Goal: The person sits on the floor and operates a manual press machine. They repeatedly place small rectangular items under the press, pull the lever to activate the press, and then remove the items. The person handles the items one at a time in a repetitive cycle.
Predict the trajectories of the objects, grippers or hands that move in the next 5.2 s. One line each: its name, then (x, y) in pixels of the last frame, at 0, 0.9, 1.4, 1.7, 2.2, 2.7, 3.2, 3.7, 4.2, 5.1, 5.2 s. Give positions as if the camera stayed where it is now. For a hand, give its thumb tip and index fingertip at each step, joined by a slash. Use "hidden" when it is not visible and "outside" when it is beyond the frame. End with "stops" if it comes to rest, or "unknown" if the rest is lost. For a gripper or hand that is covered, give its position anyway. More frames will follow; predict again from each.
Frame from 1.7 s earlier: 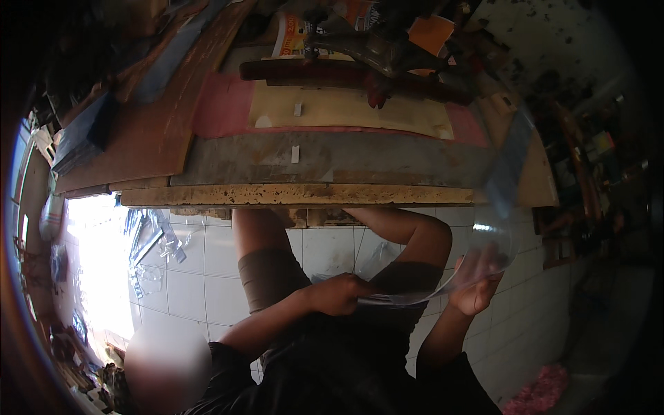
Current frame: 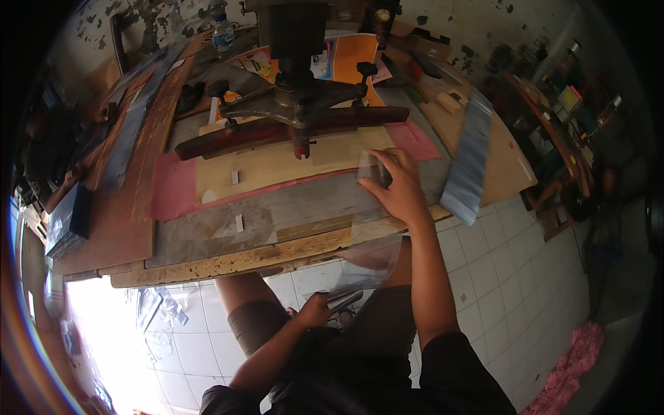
bundle of clear plastic strips: (358, 276) (358, 277) (358, 277) (358, 277) (359, 277) (356, 278) (358, 279) (351, 283) (365, 305) (338, 286) (340, 286)
right hand: (363, 182)/(373, 152) (361, 182)/(373, 156) (364, 178)/(374, 156) (364, 177)/(372, 154) (371, 175)/(374, 159) (373, 174)/(375, 163) (377, 171)/(378, 169) (378, 171)/(381, 163) (378, 247)/(382, 241) (377, 269)/(377, 268) (375, 279)/(374, 278)

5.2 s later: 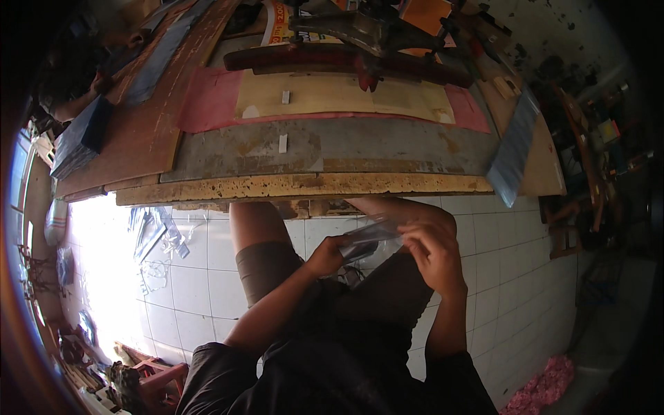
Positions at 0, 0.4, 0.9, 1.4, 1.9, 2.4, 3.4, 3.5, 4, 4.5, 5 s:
bundle of clear plastic strips: (367, 239) (367, 236) (356, 241) (348, 248) (334, 259) (331, 252) (317, 246) stops
left hand: (348, 253)/(364, 238) (345, 251)/(359, 232) (348, 248)/(359, 227) (339, 247)/(356, 231) (329, 254)/(345, 240) (326, 251)/(342, 238) (311, 251)/(326, 238) stops
right hand: (411, 237)/(411, 236) (439, 258)/(445, 255) (429, 336)/(420, 329) (403, 382)/(393, 381) (338, 91)/(333, 74) (325, 132)/(327, 109) (313, 124)/(318, 100) stops

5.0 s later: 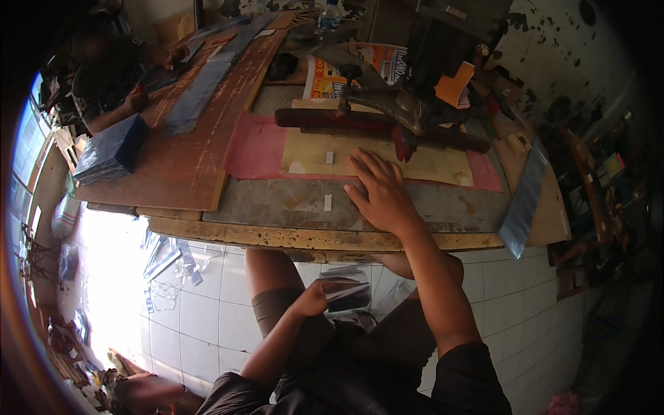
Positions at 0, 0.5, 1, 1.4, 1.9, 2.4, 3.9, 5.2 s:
left hand: (335, 297)/(353, 284) (328, 301)/(350, 289) (348, 303)/(358, 289) (331, 304)/(356, 290) (341, 302)/(355, 290) (326, 300)/(344, 284) (322, 304)/(340, 289) (337, 310)/(339, 291)
right hand: (350, 187)/(356, 158) (348, 187)/(355, 157) (348, 187)/(355, 158) (344, 184)/(349, 153) (339, 183)/(344, 151) (343, 189)/(347, 159) (358, 309)/(359, 290) (350, 321)/(348, 311)

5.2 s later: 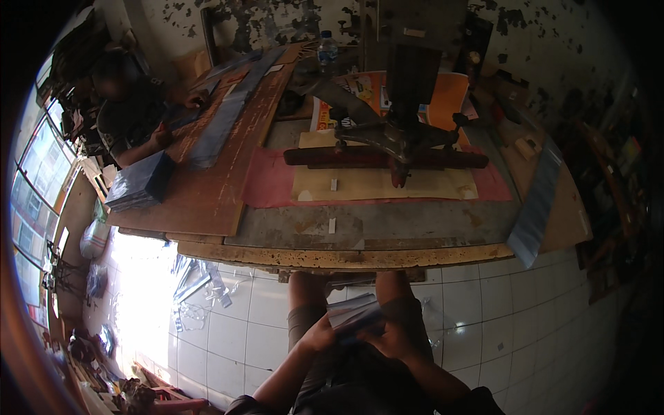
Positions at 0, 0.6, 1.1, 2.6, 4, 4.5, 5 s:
left hand: (351, 326)/(354, 309) (348, 323)/(354, 305) (344, 322)/(353, 305) (352, 318)/(361, 305) stops
right hand: (361, 336)/(360, 326) (408, 322)/(430, 289) (389, 212)/(392, 192) (370, 191)/(365, 178) (369, 207)/(367, 186) (369, 210)/(368, 191) (369, 212)/(366, 192)

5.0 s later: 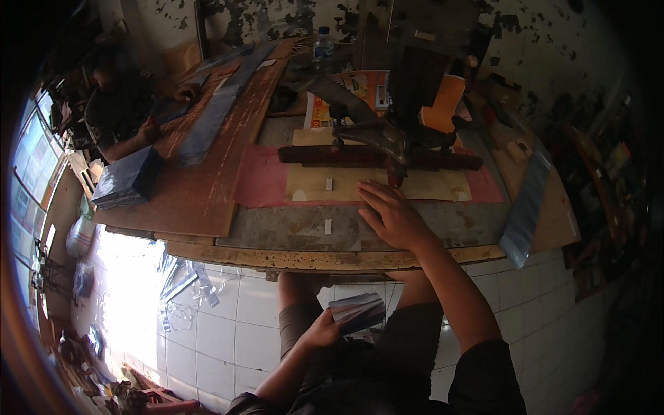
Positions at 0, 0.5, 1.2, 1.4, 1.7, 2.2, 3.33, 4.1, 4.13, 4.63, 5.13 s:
bundle of clear plastic strips: (357, 311) (349, 311) (353, 311) (353, 311) (356, 310) (357, 311) (370, 330) (370, 310) (370, 310) (375, 308) (369, 310)
left hand: (350, 317)/(359, 306) (343, 316)/(351, 303) (346, 315)/(355, 302) (345, 314)/(351, 302) (346, 317)/(353, 301) (348, 316)/(355, 302) (359, 331)/(368, 315) (368, 306)/(377, 296) (369, 305)/(377, 296) (364, 307)/(372, 299) (365, 310)/(378, 302)
right hand: (364, 212)/(361, 192) (382, 266)/(381, 241) (359, 333)/(365, 315) (357, 331)/(363, 316) (359, 330)/(364, 319) (361, 329)/(363, 324) (393, 242)/(388, 241) (429, 273)/(443, 232) (429, 278)/(447, 235) (435, 294)/(444, 252) (442, 277)/(453, 230)

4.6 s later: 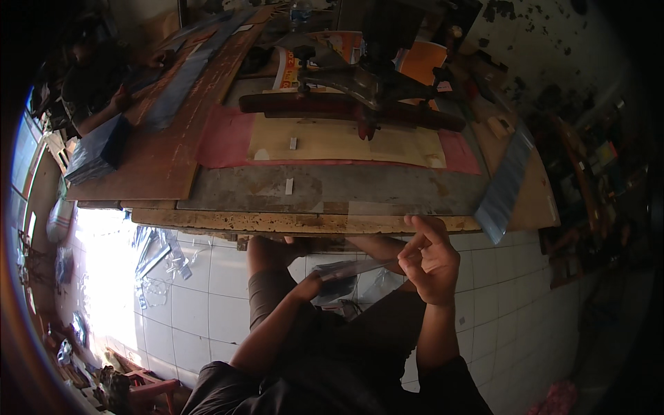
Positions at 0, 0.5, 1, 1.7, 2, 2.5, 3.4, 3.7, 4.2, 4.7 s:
bundle of clear plastic strips: (339, 278) (335, 280) (326, 267) (361, 319) (369, 323) (376, 317) (373, 304) (373, 304) (363, 312) (359, 301)
left hand: (331, 278)/(340, 270) (331, 281)/(345, 272) (311, 264)/(321, 252) (341, 342)/(349, 337) (340, 354)/(349, 350) (340, 344)/(357, 339) (337, 339)/(351, 331) (337, 338)/(352, 330) (334, 338)/(356, 328) (337, 319)/(356, 309)
right hand: (400, 264)/(410, 218) (408, 244)/(419, 193) (361, 312)/(358, 308) (365, 277)/(350, 287) (400, 284)/(400, 267) (447, 223)/(480, 198) (419, 198)/(429, 176) (419, 199)/(428, 181) (418, 220)/(420, 218) (363, 281)/(364, 276)

